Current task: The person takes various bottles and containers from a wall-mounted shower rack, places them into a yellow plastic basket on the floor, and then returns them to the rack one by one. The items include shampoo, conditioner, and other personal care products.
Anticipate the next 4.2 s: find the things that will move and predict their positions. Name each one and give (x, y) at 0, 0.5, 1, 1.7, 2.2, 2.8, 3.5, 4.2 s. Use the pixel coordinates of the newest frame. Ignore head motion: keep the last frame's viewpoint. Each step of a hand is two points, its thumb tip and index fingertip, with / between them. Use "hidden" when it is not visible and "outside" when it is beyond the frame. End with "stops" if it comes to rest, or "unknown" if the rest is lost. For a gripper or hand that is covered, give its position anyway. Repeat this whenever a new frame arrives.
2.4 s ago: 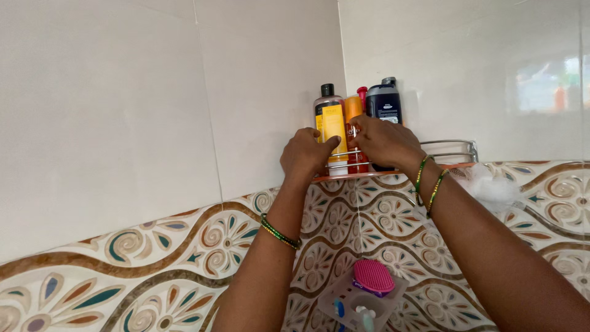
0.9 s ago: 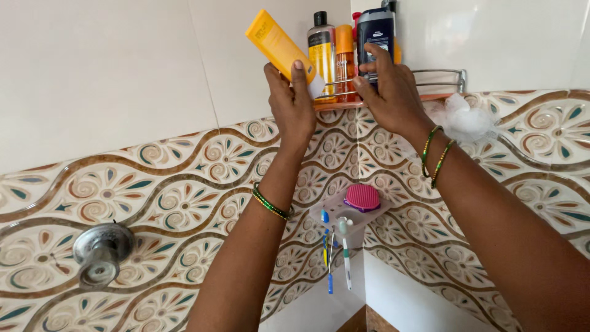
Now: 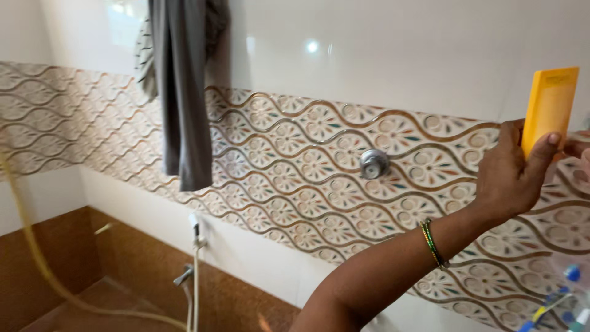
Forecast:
yellow squeeze tube with white cap: (548, 116) (382, 159) (310, 166) (229, 189) (204, 214) (144, 262) outside outside
left hand: (549, 137)/(527, 136) (383, 170)/(378, 168) (304, 175)/(308, 174) (220, 200)/(228, 199) (201, 226)/(200, 223) (142, 274)/(137, 261) outside outside

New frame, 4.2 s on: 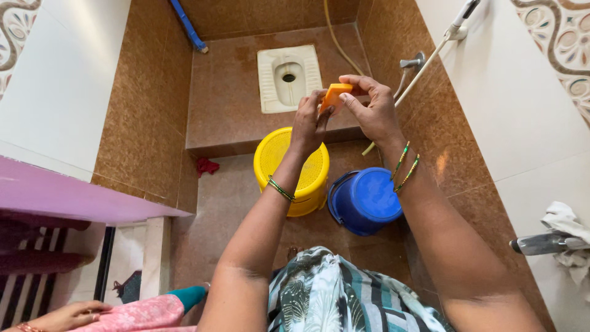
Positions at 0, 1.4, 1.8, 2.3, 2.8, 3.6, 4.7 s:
yellow squeeze tube with white cap: (333, 100) (288, 137) (285, 146) (287, 150) (286, 152) (285, 145) (285, 145)
left hand: (333, 107)/(329, 92) (278, 131)/(278, 125) (276, 139)/(276, 135) (277, 144)/(278, 139) (278, 146)/(277, 140) (266, 137)/(264, 130) (539, 33)/(544, 28)
right hand: (343, 97)/(343, 79) (284, 131)/(284, 125) (281, 141)/(281, 136) (282, 146)/(283, 142) (281, 150)/(282, 141) (288, 145)/(290, 135) (559, 62)/(567, 53)

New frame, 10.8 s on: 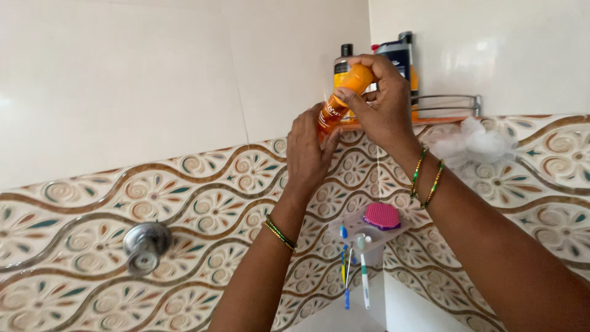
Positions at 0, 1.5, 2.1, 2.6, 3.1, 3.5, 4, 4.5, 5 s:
slim orange bottle with orange cap: (342, 99) (201, 291) outside outside outside hidden hidden hidden hidden
left hand: (340, 130)/(319, 104) (222, 316)/(197, 293) outside outside outside unknown
right hand: (337, 90)/(350, 64) (193, 292)/(196, 259) outside/(101, 304) outside unknown

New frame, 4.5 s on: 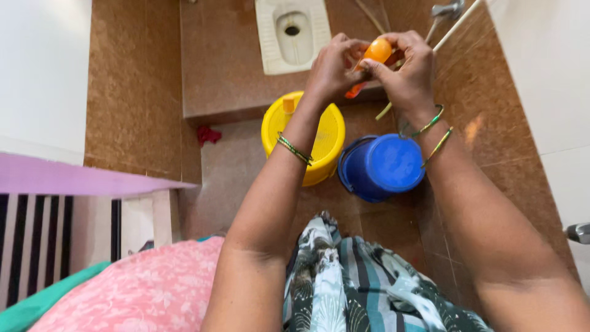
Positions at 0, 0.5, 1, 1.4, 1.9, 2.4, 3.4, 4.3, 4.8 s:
slim orange bottle with orange cap: (368, 67) (361, 81) (365, 88) (362, 94) (353, 109) (345, 121) (341, 130) (336, 134) (336, 134)
left hand: (367, 76)/(365, 48) (348, 70)/(347, 62) (364, 92)/(363, 75) (360, 104)/(359, 86) (350, 116)/(347, 103) (344, 127)/(341, 117) (346, 145)/(340, 132) (339, 141)/(332, 132) (345, 133)/(338, 123)
right hand: (361, 64)/(375, 46) (359, 74)/(371, 60) (364, 80)/(375, 68) (359, 91)/(368, 81) (350, 108)/(356, 98) (344, 120)/(349, 110) (343, 132)/(348, 123) (351, 135)/(361, 119) (368, 127)/(377, 115)

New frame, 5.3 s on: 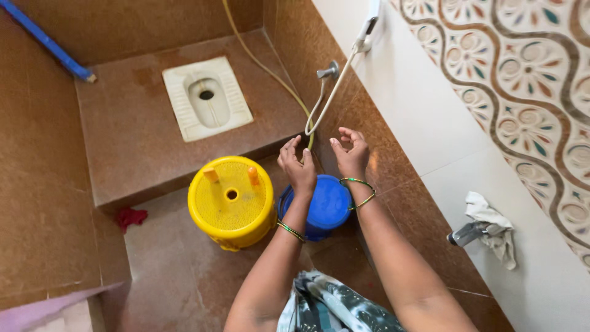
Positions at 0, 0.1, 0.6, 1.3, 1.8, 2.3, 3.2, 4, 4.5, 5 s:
left hand: (307, 151)/(299, 137) (322, 144)/(315, 129) (449, 123)/(449, 105) outside outside unknown
right hand: (332, 140)/(340, 130) (346, 133)/(354, 123) (469, 119)/(479, 111) outside outside unknown

